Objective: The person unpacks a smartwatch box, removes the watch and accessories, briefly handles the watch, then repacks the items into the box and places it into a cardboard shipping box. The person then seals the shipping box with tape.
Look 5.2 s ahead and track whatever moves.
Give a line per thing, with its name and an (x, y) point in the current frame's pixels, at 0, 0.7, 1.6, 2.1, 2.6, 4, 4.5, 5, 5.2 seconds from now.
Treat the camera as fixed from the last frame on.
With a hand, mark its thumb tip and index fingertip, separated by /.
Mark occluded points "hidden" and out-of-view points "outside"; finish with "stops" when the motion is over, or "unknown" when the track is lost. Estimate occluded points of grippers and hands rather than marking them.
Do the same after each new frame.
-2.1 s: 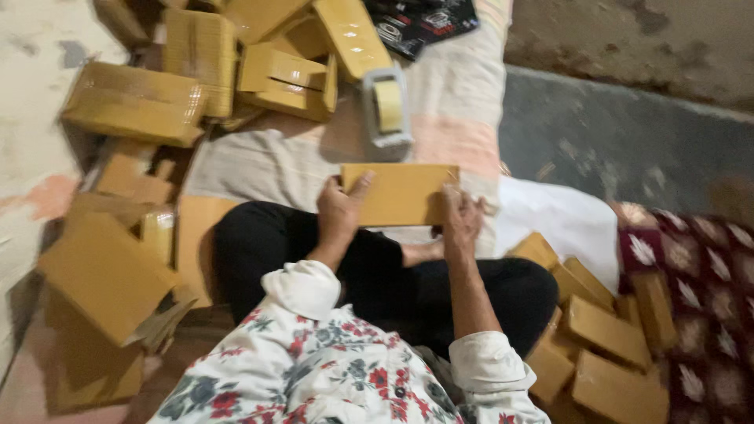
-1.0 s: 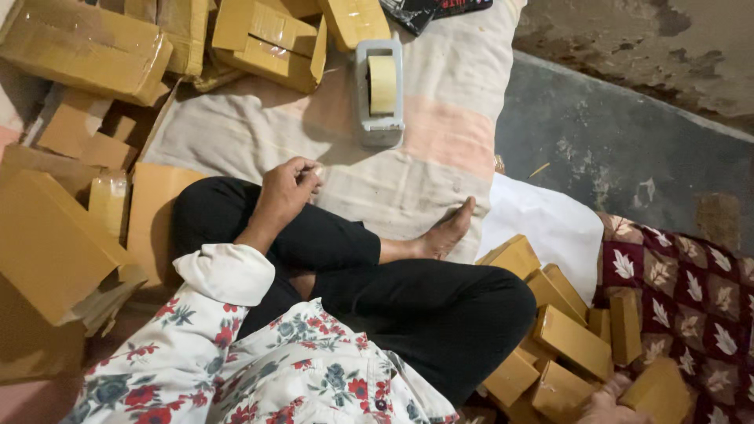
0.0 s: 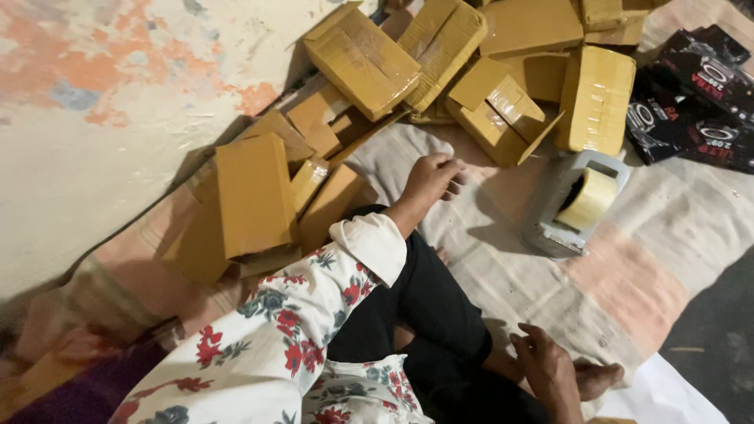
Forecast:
black smartwatch box lid: (647, 127) (647, 127) (678, 260) (478, 289) (496, 295) (515, 295) (520, 298) (499, 268) (493, 261)
white plastic box tray: hidden hidden (684, 268) (488, 302) (498, 305) (515, 316) (514, 315) (563, 323) (548, 314)
white charging cable: hidden hidden hidden hidden hidden (536, 303) (536, 304) (581, 338) (550, 331)
black watch strap with buckle: hidden hidden hidden hidden hidden (526, 278) (527, 278) (604, 330) (585, 325)
smartwatch body: hidden hidden hidden hidden hidden (491, 351) (492, 352) (517, 305) (510, 295)
small white paper leaflet: hidden hidden hidden hidden hidden (486, 316) (488, 316) (553, 304) (546, 296)
left hand: (462, 165)/(464, 174) (468, 244)/(458, 234) (489, 249)/(468, 246) (500, 266)/(484, 267) (492, 293)/(477, 294) (501, 293)/(509, 276) (500, 288)/(509, 278) (468, 240)/(491, 247) (461, 232)/(488, 242)
right hand: (517, 341)/(524, 328) (628, 198)/(618, 202) (712, 349)/(700, 352) (481, 352)/(497, 342) (485, 327)/(506, 311) (533, 344)/(518, 314) (528, 335)/(518, 319) (522, 328)/(510, 320) (513, 327)/(498, 314)

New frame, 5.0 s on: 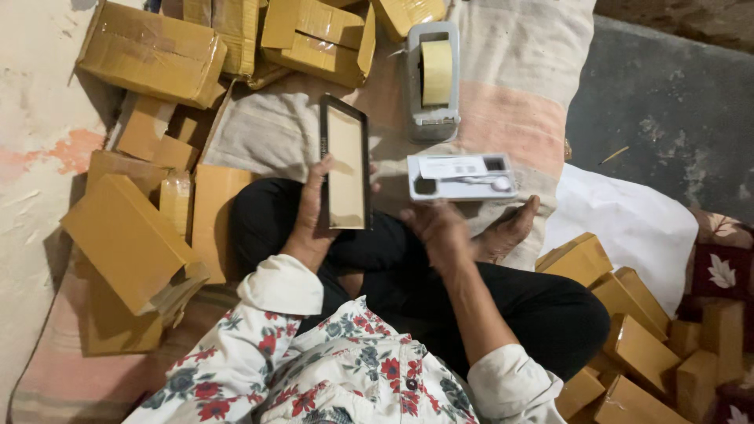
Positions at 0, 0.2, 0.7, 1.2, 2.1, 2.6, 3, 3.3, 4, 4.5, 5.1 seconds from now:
black smartwatch box lid: (345, 164) (336, 160) (356, 168) (331, 135) (329, 126) (318, 148) stops
white plastic box tray: (462, 178) (447, 178) (441, 184) (448, 164) (458, 157) (436, 204) (309, 106) (329, 114) stops
white charging cable: (481, 181) (455, 191) (448, 196) (440, 193) (421, 186) (421, 186) (421, 186) (426, 179) (429, 176) (409, 170) (409, 164)
black watch strap with buckle: (494, 164) (478, 169) (474, 179) (443, 188) (385, 203) stops
smartwatch body: (425, 186) (410, 181) (408, 185) (408, 181) (406, 175) stops
small white paper leaflet: (452, 167) (438, 164) (435, 169) (416, 169) (371, 168) stops
left hand: (323, 155)/(355, 149) (311, 152)/(347, 147) (344, 153)/(362, 155) (343, 131)/(328, 123) (351, 132)/(305, 107) (414, 214)/(421, 178) (297, 102)/(304, 104) (317, 112)/(324, 113) (316, 105)/(326, 124) (312, 105)/(326, 123) (313, 107)/(325, 133)
right hand: (438, 202)/(428, 202) (424, 206)/(411, 203) (479, 184)/(484, 166) (469, 184)/(467, 166) (513, 184)/(466, 165) (466, 190)/(462, 186) (433, 185)/(438, 179) (431, 190)/(441, 189) (438, 189)/(446, 181) (415, 182)/(410, 181) (413, 176)/(410, 176)

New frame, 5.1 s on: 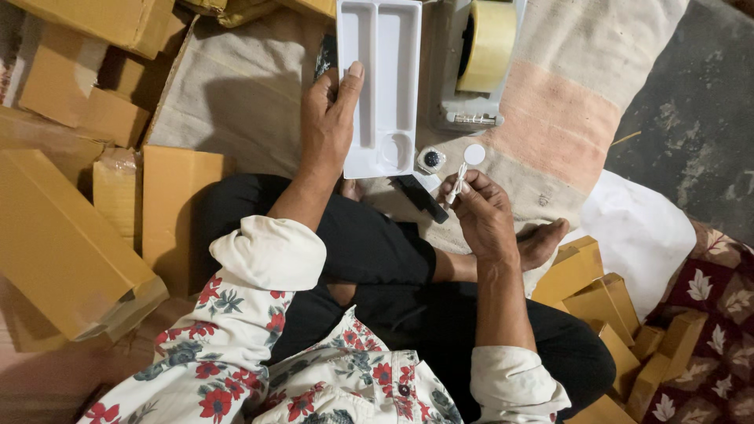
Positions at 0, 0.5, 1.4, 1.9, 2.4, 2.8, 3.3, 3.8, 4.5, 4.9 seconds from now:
white plastic box tray: (378, 90) (405, 116) (421, 126) (418, 120) (407, 119) (406, 115) (420, 129) (396, 83) (451, 203) (426, 185)
white charging cable: (465, 171) (470, 150) (432, 156) (410, 134) (388, 126) (393, 119) (407, 117) (451, 246) hidden hidden
left hand: (355, 69)/(359, 102) (389, 101)/(394, 109) (405, 118)/(401, 127) (399, 110)/(396, 125) (395, 114)/(396, 106) (392, 106)/(394, 108) (411, 129)/(392, 125) (381, 94)/(378, 87) (424, 177)/(459, 173) (430, 155)/(435, 159)
right hand: (463, 183)/(459, 181) (473, 177)/(481, 173) (447, 174)/(438, 164) (425, 147)/(416, 141) (397, 156)/(396, 153) (490, 162)/(488, 157) (407, 108)/(428, 98) (452, 204)/(439, 189) (517, 200)/(516, 188) (502, 143)/(495, 134)

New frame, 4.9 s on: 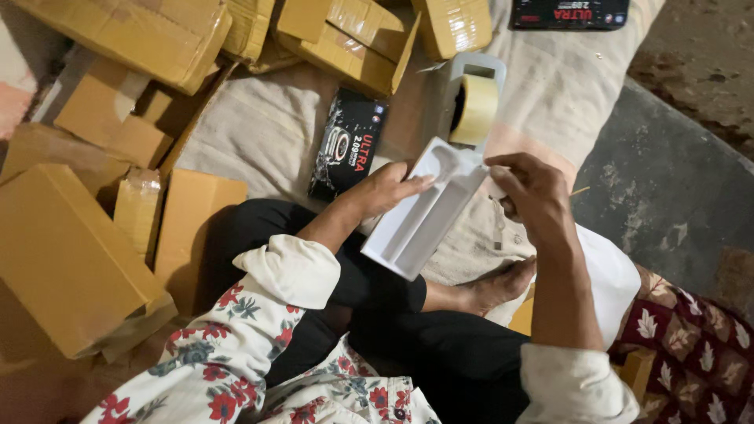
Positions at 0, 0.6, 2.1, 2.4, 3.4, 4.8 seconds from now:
white plastic box tray: (425, 207) (426, 195) (404, 157) (406, 173) (414, 173) (406, 168)
white charging cable: hidden (409, 210) (389, 183) (390, 197) (397, 197) (392, 193)
black watch strap with holes: hidden hidden (460, 233) (466, 228) (423, 195) (413, 190)
black watch strap with buckle: (416, 231) (416, 231) (416, 231) (416, 231) (416, 231) (433, 182)
left hand: (431, 181)/(432, 186) (417, 154)/(421, 166) (386, 116)/(388, 138) (393, 132)/(391, 156) (399, 135)/(394, 151) (398, 136)/(394, 134)
right hand: (493, 173)/(486, 166) (419, 188)/(428, 179) (453, 227)/(465, 228) (471, 226)/(472, 226) (445, 220)/(449, 226) (436, 204)/(443, 206)

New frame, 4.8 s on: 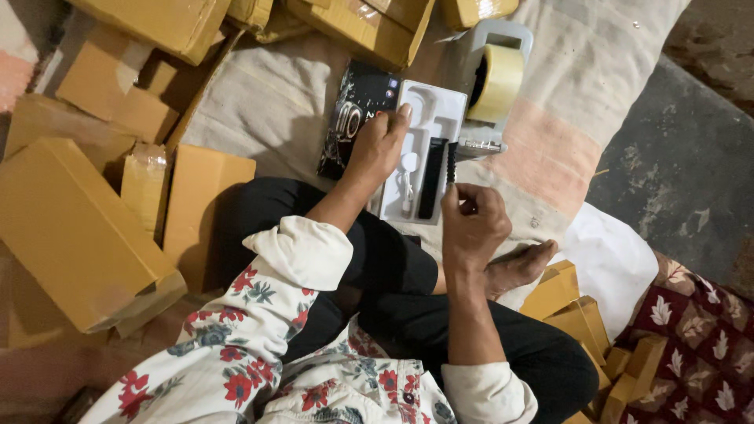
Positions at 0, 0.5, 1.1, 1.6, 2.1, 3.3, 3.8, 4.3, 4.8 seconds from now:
white plastic box tray: (423, 152) (418, 153) (397, 126) (403, 138) (408, 143) (419, 155) stops
white charging cable: (408, 178) (406, 178) (390, 156) (392, 166) (395, 168) (411, 184) stops
black watch strap with holes: (431, 178) (430, 165) (416, 177) (418, 188) (418, 194) (432, 210) stops
black watch strap with buckle: (451, 167) (432, 161) (415, 143) (419, 153) (423, 160) (433, 175) stops
smartwatch body: (449, 178) (449, 178) (449, 178) (447, 181) (481, 200) (501, 212) (530, 217) (517, 222) (538, 237)
left hand: (415, 118)/(410, 115) (408, 112)/(400, 137) (370, 87)/(382, 108) (377, 94)/(385, 114) (388, 96)/(393, 119) (405, 112)/(410, 124) stops
right hand: (453, 190)/(460, 193) (425, 188)/(427, 189) (484, 211)/(485, 207) (434, 181)/(458, 174) (492, 210)/(481, 200) (502, 219)/(506, 197) (512, 220)/(563, 199) (523, 228)/(522, 209) (545, 228)/(532, 215)

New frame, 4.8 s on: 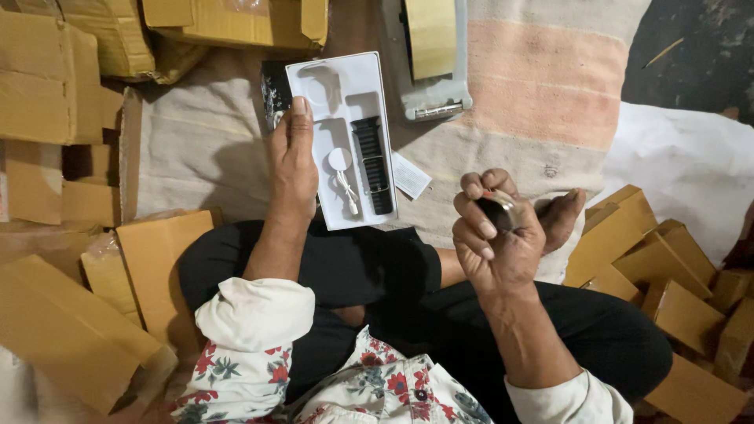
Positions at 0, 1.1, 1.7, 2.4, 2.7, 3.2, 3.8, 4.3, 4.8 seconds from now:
smartwatch body: (496, 212) (408, 212) (463, 188) (452, 191) (464, 196) (459, 192) (483, 207) (479, 219) (519, 264)
left hand: (296, 103)/(324, 112) (297, 104)/(326, 111) (301, 104)/(327, 114) (302, 107)/(329, 110) (304, 109)/(332, 118) (306, 110)/(331, 119) (310, 106)/(335, 125) (308, 111)/(334, 126) (304, 108)/(327, 118)
right hand: (512, 191)/(488, 181) (424, 201)/(403, 198) (492, 175)/(452, 156) (483, 190)/(456, 164) (498, 186)/(472, 170) (554, 178)/(467, 147) (624, 218)/(488, 141) (577, 195)/(474, 167) (608, 203)/(493, 132)

